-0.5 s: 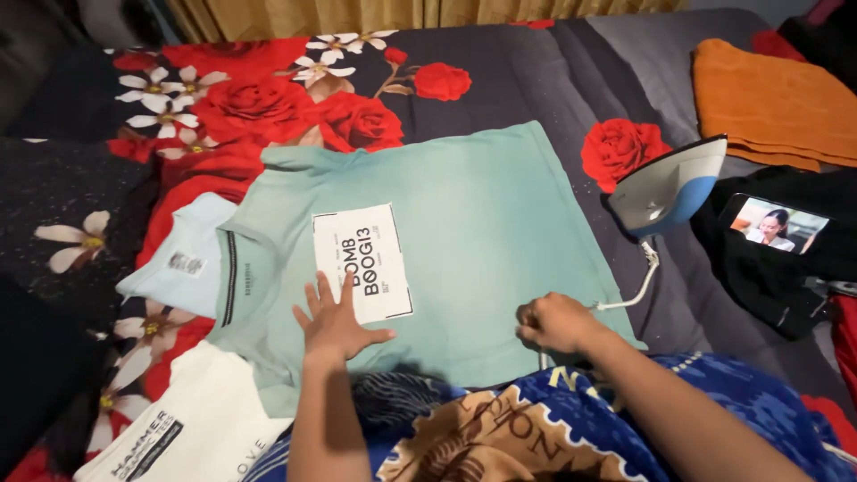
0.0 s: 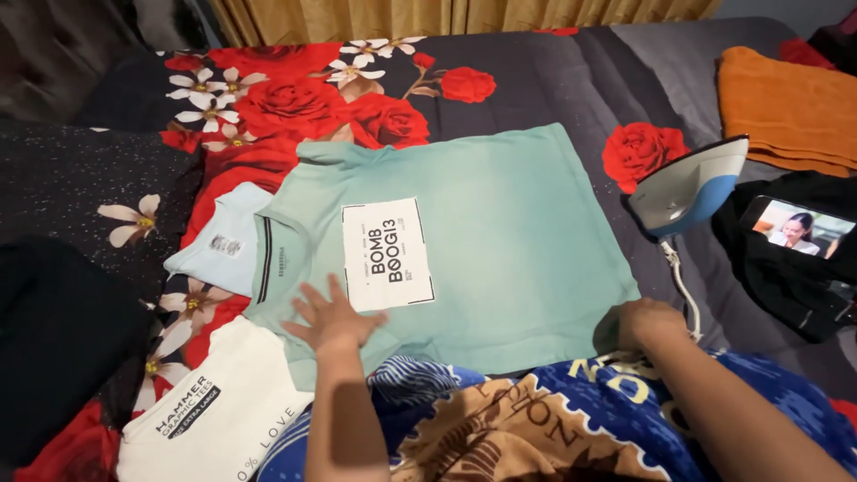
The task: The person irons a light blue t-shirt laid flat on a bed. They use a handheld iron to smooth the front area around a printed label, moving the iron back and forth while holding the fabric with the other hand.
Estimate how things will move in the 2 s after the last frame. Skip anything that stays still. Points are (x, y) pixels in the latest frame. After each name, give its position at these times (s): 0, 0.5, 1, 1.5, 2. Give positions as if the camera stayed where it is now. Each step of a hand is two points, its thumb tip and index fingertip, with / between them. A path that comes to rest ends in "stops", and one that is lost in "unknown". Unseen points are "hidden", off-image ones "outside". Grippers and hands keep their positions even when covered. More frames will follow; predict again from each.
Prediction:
white iron power cord: (695, 321) (676, 302) stops
left hand: (387, 320)/(328, 274) (305, 301)/(229, 302) (291, 287)/(283, 296) (306, 278)/(264, 260) (364, 349)/(346, 314)
right hand: (629, 345)/(635, 323) (583, 301)/(634, 282) (606, 274)/(619, 278) (550, 290)/(552, 267) (604, 293)/(625, 263)

